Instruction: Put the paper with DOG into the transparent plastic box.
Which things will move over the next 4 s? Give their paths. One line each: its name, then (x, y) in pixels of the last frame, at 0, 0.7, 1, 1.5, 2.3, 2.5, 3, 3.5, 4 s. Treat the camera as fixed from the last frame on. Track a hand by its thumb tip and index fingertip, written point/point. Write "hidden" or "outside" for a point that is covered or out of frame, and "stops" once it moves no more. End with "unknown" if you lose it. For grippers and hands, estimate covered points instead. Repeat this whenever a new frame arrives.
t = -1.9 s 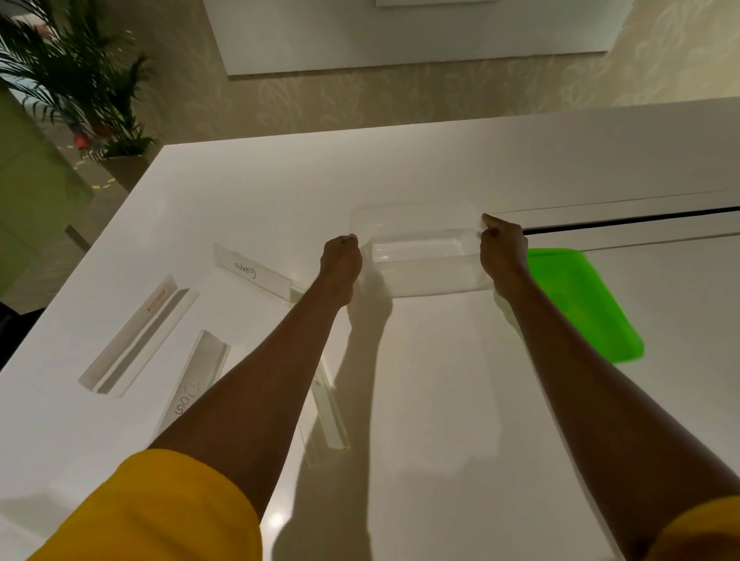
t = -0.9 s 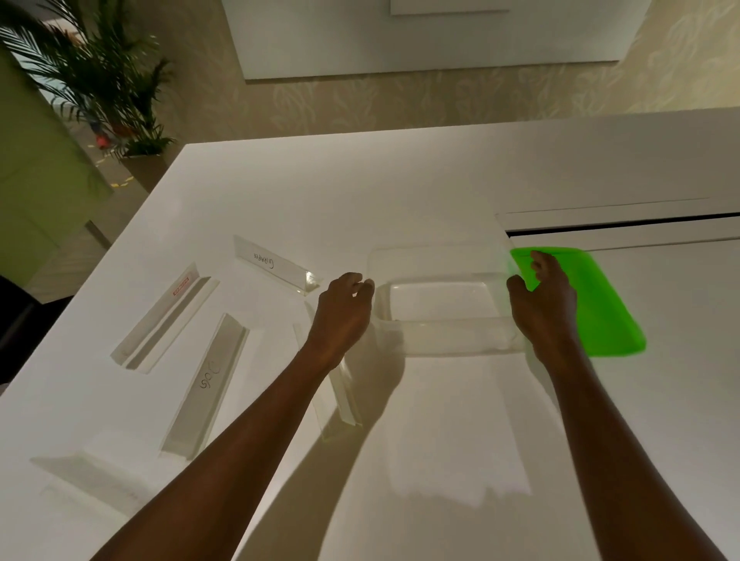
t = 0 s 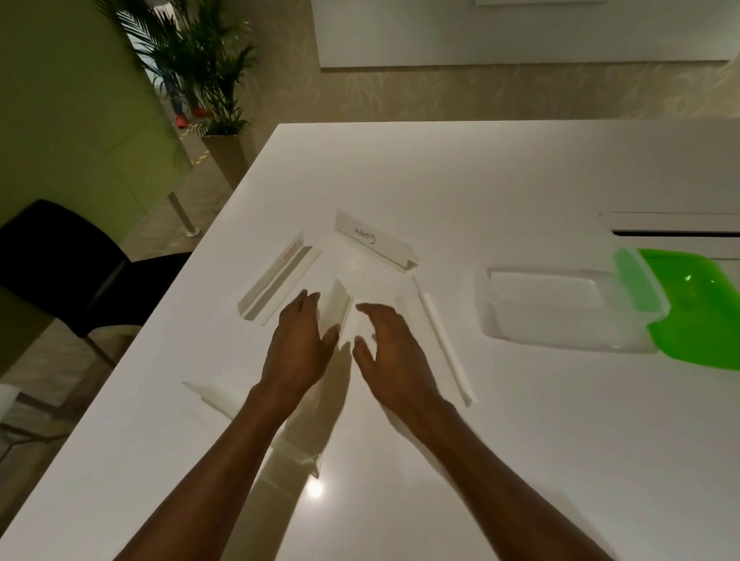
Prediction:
DOG name card: (332, 318) (324, 339) (318, 306) (361, 313) (544, 262) (555, 253) (543, 282) (541, 294) (540, 286)
left hand: (337, 327)/(316, 296) (324, 325)/(329, 340) (325, 312)/(330, 305) (344, 242)/(337, 219) (512, 263)/(516, 235) (533, 257)/(526, 233) (524, 285)/(519, 255) (514, 299)/(507, 273) (510, 281)/(506, 265)
right hand: (357, 336)/(362, 303) (324, 335)/(341, 315) (307, 330)/(336, 305) (360, 360)/(379, 308) (571, 298)/(573, 251) (575, 286)/(573, 249) (574, 296)/(565, 267) (578, 296)/(566, 269) (576, 292)/(570, 262)

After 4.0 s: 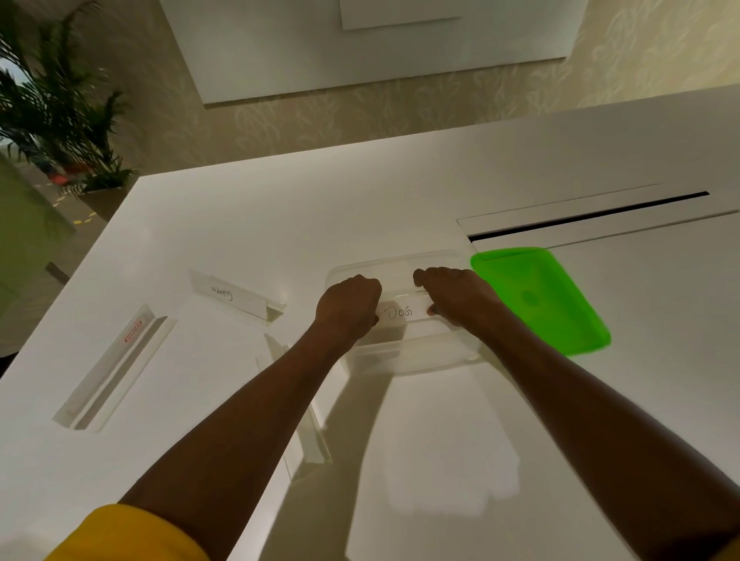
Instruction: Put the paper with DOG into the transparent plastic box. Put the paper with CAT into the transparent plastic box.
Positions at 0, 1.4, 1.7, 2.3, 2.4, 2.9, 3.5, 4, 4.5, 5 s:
CAT name card: (111, 369) (111, 369) (111, 369) (111, 369) (118, 355) (121, 349) (139, 383) (87, 379) (165, 339) (365, 306)
left hand: (369, 313)/(364, 296) (280, 302)/(270, 269) (198, 334)/(183, 297) (97, 382)/(95, 372) (96, 386)/(101, 375) (96, 386)/(104, 339) (119, 428)/(111, 384) (66, 430)/(63, 376) (126, 359)/(109, 333) (332, 316)/(308, 291)
right hand: (434, 309)/(423, 281) (330, 301)/(329, 273) (249, 314)/(249, 289) (142, 367)/(137, 319) (130, 367)/(142, 322) (123, 339)/(148, 304) (160, 385)/(175, 353) (122, 362)/(154, 323) (231, 304)/(249, 296) (406, 307)/(409, 290)

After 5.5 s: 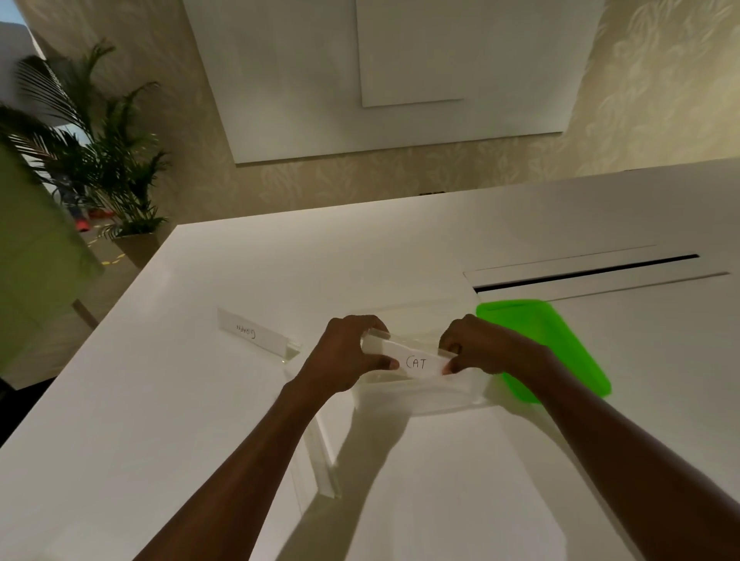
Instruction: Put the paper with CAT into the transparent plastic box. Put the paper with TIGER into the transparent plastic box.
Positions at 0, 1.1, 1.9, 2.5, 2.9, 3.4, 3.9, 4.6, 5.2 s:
CAT name card: (415, 360) (420, 374) hidden hidden hidden hidden hidden hidden hidden
TIGER name card: (316, 457) (316, 457) (316, 457) (316, 457) (316, 457) (282, 427) (245, 439) (215, 467) (274, 454)
left hand: (396, 367)/(384, 344) (373, 380)/(375, 365) (394, 356)/(383, 351) (256, 385)/(249, 363) (231, 421)/(218, 398) (244, 445)/(228, 428) (211, 385)/(229, 386) (194, 428)/(219, 407) (236, 452)/(251, 410)
right hand: (448, 375)/(452, 362) (453, 365)/(445, 351) (440, 358)/(439, 352) (375, 349)/(373, 338) (268, 436)/(288, 396) (306, 451)/(310, 408) (288, 477)/(279, 421) (254, 466)/(279, 407) (354, 469)/(348, 417)

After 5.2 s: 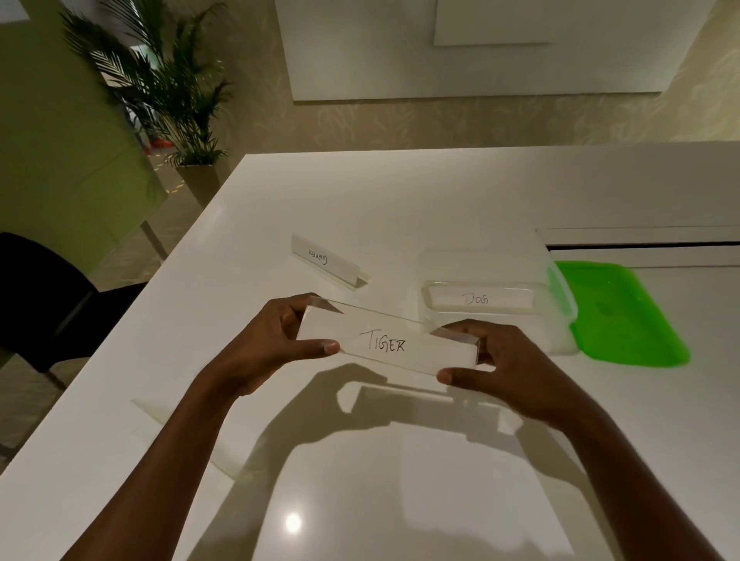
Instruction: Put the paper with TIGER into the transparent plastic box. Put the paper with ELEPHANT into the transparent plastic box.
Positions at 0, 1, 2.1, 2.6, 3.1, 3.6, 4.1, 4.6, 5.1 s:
TIGER name card: (387, 342) (485, 274) (479, 295) stops
ELEPHANT name card: (185, 440) (185, 440) (185, 440) (185, 440) (185, 440) (185, 440) (185, 440) (155, 449) (157, 442)
left hand: (339, 343)/(346, 314) (457, 281)/(453, 257) (445, 299)/(439, 278) (455, 301)/(445, 274) (463, 265)/(449, 256) (354, 298)/(334, 266) (194, 371)/(182, 355) (141, 394)/(131, 398) (148, 396)/(146, 405)
right hand: (441, 376)/(435, 333) (519, 297)/(509, 265) (519, 294)/(504, 278) (505, 300)/(497, 269) (498, 281)/(502, 264) (387, 300)/(390, 276) (232, 438)/(239, 397) (193, 468)/(199, 443) (173, 466)/(193, 440)

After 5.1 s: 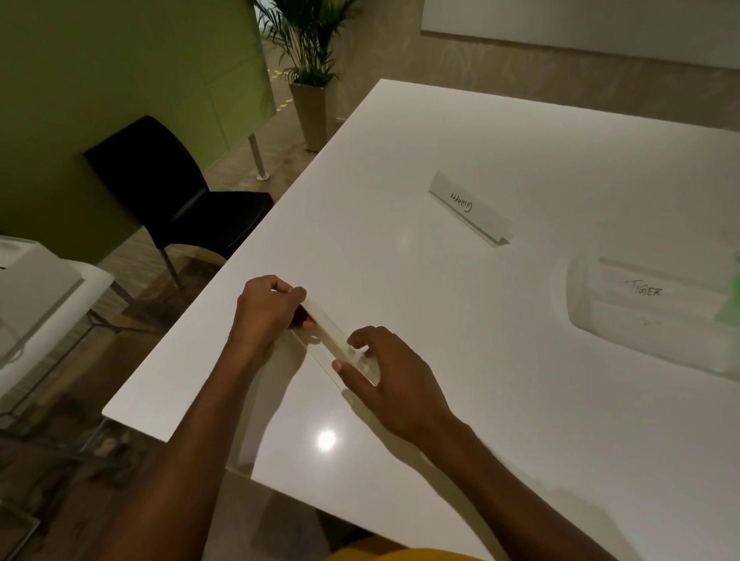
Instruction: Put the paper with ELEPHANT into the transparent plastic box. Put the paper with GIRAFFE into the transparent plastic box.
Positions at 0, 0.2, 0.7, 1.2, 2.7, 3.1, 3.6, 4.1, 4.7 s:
ELEPHANT name card: (332, 335) (356, 338) (408, 316) (498, 352) (692, 289) (670, 307) (669, 313) stops
left hand: (301, 292)/(297, 300) (307, 287)/(306, 290) (358, 274)/(352, 266) (459, 306)/(463, 300) (662, 286)/(652, 263) (624, 305)/(617, 280) (618, 317)/(610, 286) (648, 244)/(639, 230) (462, 199)/(458, 188)
right hand: (340, 361)/(350, 343) (371, 325)/(383, 309) (412, 360)/(417, 323) (509, 399)/(500, 350) (705, 328)/(717, 306) (710, 328)/(710, 314) (705, 327)/(695, 309) (670, 271)/(673, 255) (516, 214)/(519, 198)

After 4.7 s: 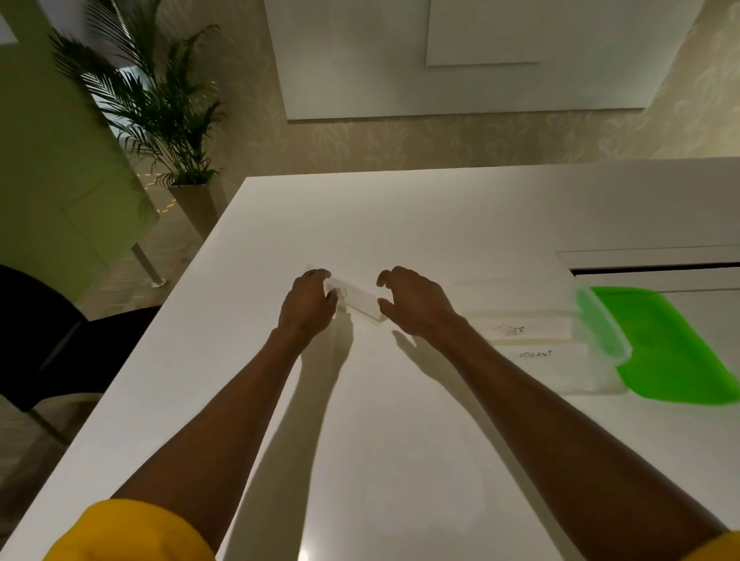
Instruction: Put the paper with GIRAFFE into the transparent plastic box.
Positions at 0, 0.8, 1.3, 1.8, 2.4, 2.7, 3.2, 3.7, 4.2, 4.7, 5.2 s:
transparent plastic box: (541, 338) (541, 338) (541, 338) (541, 338) (541, 338) (541, 338) (541, 338) (541, 338) (541, 338) (541, 338) (513, 351)
GIRAFFE name card: (351, 296) (336, 294) (322, 302) (339, 340) (492, 309) (538, 307) (539, 291) (534, 309) (531, 323) (543, 331) (543, 331)
left hand: (330, 292)/(325, 280) (305, 274)/(290, 267) (333, 289)/(332, 305) (344, 346)/(355, 340) (441, 328)/(446, 314) (481, 317)/(483, 302) (498, 297)/(488, 273) (495, 316)/(485, 301) (481, 333)/(469, 306) (484, 293)/(479, 275) (436, 322)/(433, 287)
right hand: (379, 298)/(379, 281) (354, 293)/(346, 294) (327, 301)/(335, 306) (385, 308)/(388, 304) (552, 291)/(545, 287) (578, 304)/(586, 292) (549, 310)/(545, 280) (544, 326)/(541, 304) (544, 329)/(540, 317) (562, 296)/(561, 273) (561, 317)/(558, 293)

